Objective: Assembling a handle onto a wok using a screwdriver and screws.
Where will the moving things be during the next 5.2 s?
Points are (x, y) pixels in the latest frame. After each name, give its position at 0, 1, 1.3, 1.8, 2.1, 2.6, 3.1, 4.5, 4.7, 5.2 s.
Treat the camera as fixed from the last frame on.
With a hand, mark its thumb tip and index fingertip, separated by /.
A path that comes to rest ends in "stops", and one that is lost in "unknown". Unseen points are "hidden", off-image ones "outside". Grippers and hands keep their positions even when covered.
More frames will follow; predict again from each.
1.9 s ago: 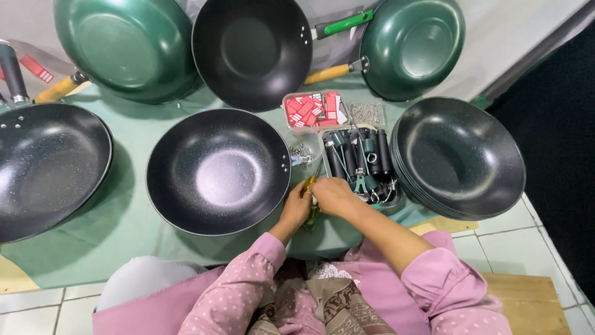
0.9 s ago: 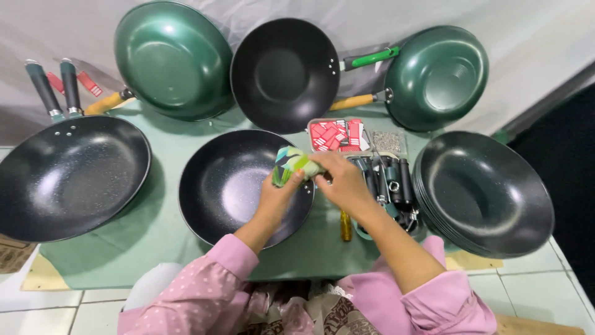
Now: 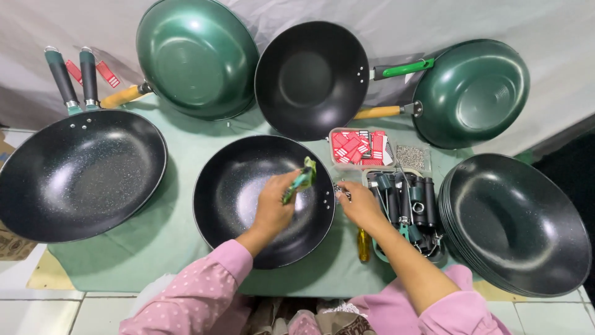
green patterned cloth: (300, 180) (354, 235) (348, 232) (352, 257) stops
black tubular wok handle: hidden hidden hidden hidden hidden hidden hidden (402, 166) (370, 170) (335, 191)
left hand: (295, 186)/(304, 172) (360, 253)/(363, 249) (368, 286)/(365, 244) (399, 200)/(397, 186) (418, 191)/(418, 176) (424, 204)/(422, 182) (418, 206)/(417, 182) (396, 193)/(395, 173) (364, 186)/(369, 166) (321, 196)/(328, 175)
right hand: (339, 195)/(338, 186) (398, 174)/(393, 170) (413, 175)/(407, 169) (426, 170)/(421, 164) (439, 171)/(433, 164) (424, 162)/(417, 165) (420, 170)/(415, 172) (394, 162)/(404, 133) (359, 180)/(372, 153) (317, 197)/(324, 176)

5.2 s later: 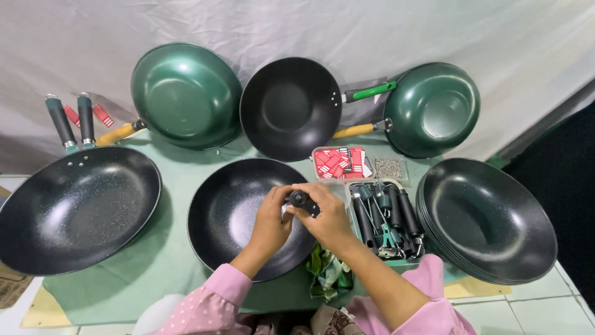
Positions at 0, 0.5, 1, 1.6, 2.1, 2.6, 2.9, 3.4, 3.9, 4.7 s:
black tubular wok handle: (303, 202) (303, 190) (296, 203) (298, 200) (299, 193) (313, 199) (323, 199) (309, 204) (311, 200) (311, 178)
left hand: (292, 208)/(297, 189) (294, 198)/(288, 182) (302, 211)/(303, 187) (305, 207)/(305, 181) (274, 190)/(279, 193) (297, 206)/(308, 222) (305, 208)/(316, 229) (302, 198)/(312, 222) (299, 197)/(306, 219) (309, 207)/(304, 194)
right hand: (286, 208)/(291, 189) (315, 194)/(319, 179) (293, 220)/(289, 207) (296, 217)/(291, 202) (297, 195)/(307, 180) (305, 188)/(316, 174) (323, 173)/(327, 170) (305, 187)/(301, 194) (315, 175)/(313, 179) (303, 190)/(311, 174)

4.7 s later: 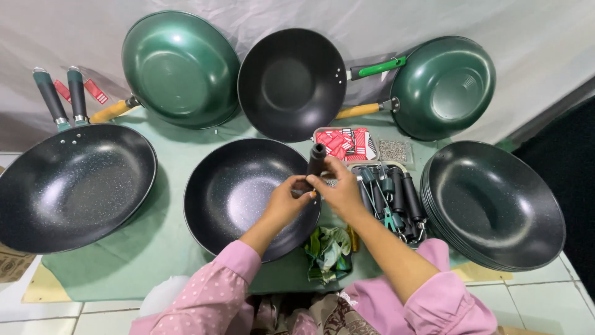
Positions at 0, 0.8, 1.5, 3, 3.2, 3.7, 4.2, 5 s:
black tubular wok handle: (315, 165) (380, 174) (359, 186) (349, 184) stops
left hand: (313, 195)/(308, 182) (334, 204)/(336, 184) (332, 198)/(333, 185) (326, 194)/(324, 182) stops
right hand: (308, 178)/(316, 161) (377, 183)/(375, 166) (369, 194)/(363, 182) (354, 192)/(348, 179) (356, 192)/(349, 179) (357, 193)/(350, 179) (364, 190)/(357, 177) (364, 189)/(356, 176)

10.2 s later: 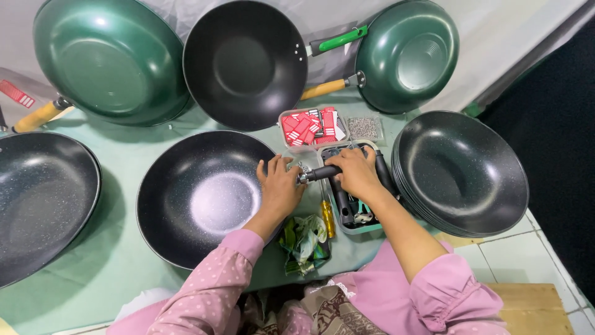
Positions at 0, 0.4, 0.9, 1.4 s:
right hand: (338, 177)/(329, 165) (330, 180)/(321, 167) (324, 177)/(316, 165) (318, 176)/(317, 162)

